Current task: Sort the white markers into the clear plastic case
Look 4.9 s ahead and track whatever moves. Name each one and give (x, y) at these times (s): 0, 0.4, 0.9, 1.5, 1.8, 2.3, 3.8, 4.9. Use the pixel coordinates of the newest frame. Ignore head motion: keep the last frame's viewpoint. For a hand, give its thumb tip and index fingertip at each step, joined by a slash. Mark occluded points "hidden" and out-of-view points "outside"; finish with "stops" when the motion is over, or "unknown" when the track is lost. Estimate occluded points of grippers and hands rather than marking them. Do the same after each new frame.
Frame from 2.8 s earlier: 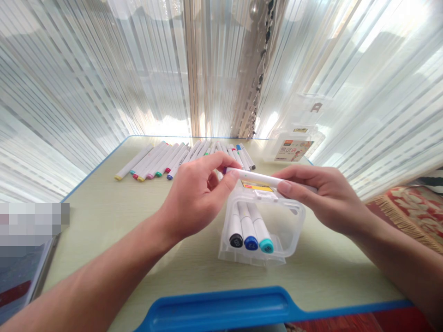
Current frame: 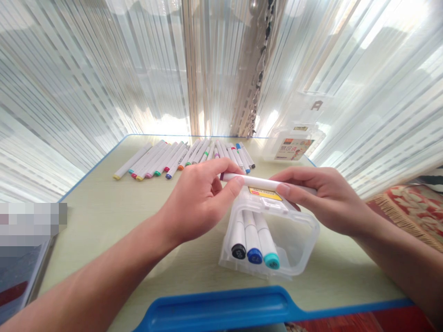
right hand: (273, 189)/(267, 195) (274, 189)/(267, 195) (274, 189)/(267, 195) (273, 191)/(268, 196) (273, 191)/(267, 196) (272, 194)/(269, 196) (273, 190)/(268, 197) (271, 189)/(261, 183)

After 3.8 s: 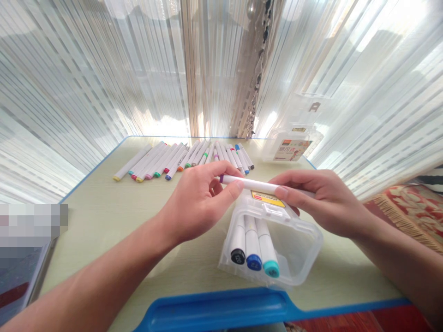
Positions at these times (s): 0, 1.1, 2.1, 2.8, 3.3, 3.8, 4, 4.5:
white marker with purple ends: (262, 186) (259, 182) (254, 162) (255, 159) stops
clear plastic marker case with yellow label: (268, 231) (261, 227) (255, 222) stops
left hand: (244, 183)/(243, 187) (238, 177)/(238, 181) (215, 153)/(225, 159) (215, 157)/(219, 155) (217, 153)/(220, 155) (217, 159)/(219, 156) (217, 156)/(220, 157) (215, 155)/(220, 156)
right hand: (272, 191)/(267, 198) (270, 190)/(260, 184) (296, 164)/(285, 159) (300, 159)/(291, 155) (298, 161)/(293, 156) (303, 158)/(294, 160) (300, 159)/(292, 161) (300, 158)/(291, 154)

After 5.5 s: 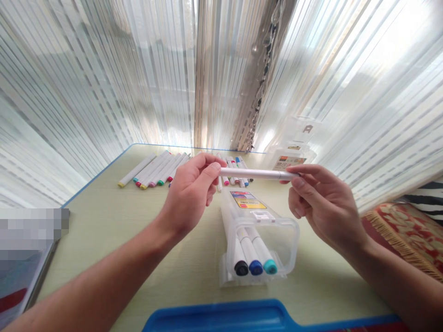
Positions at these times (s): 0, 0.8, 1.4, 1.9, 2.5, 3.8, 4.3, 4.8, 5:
left hand: (222, 167)/(226, 169) (222, 167)/(227, 172) (221, 169)/(226, 170) (223, 166)/(228, 162) (235, 167)/(233, 158) (245, 173)/(242, 164) (227, 165)/(224, 162) (230, 173)/(225, 174) (233, 176)/(227, 176)
right hand: (292, 179)/(288, 172) (290, 181)/(287, 174) (292, 178)/(286, 174) (284, 179)/(276, 174) (273, 184)/(268, 180) (265, 192)/(265, 187) (271, 188)/(269, 181) (282, 190)/(278, 180) (284, 197)/(281, 182)

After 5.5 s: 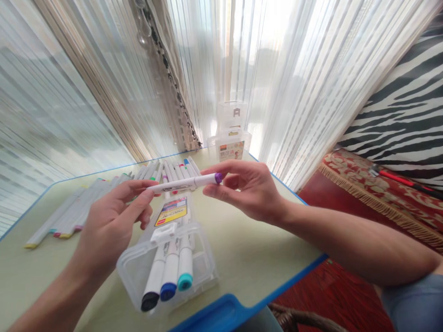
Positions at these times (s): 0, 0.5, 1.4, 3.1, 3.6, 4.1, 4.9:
white marker with purple ends: (186, 184) (183, 181) (181, 180) hidden hidden (188, 284) (190, 248)
left hand: (159, 190)/(158, 188) (149, 189)/(151, 190) (144, 189)/(151, 190) (120, 190)/(136, 187) (132, 194)/(140, 187) (139, 194)/(145, 191) (147, 198)/(153, 195)
right hand: (202, 195)/(199, 180) (207, 176)/(209, 177) (215, 171)/(213, 179) unknown

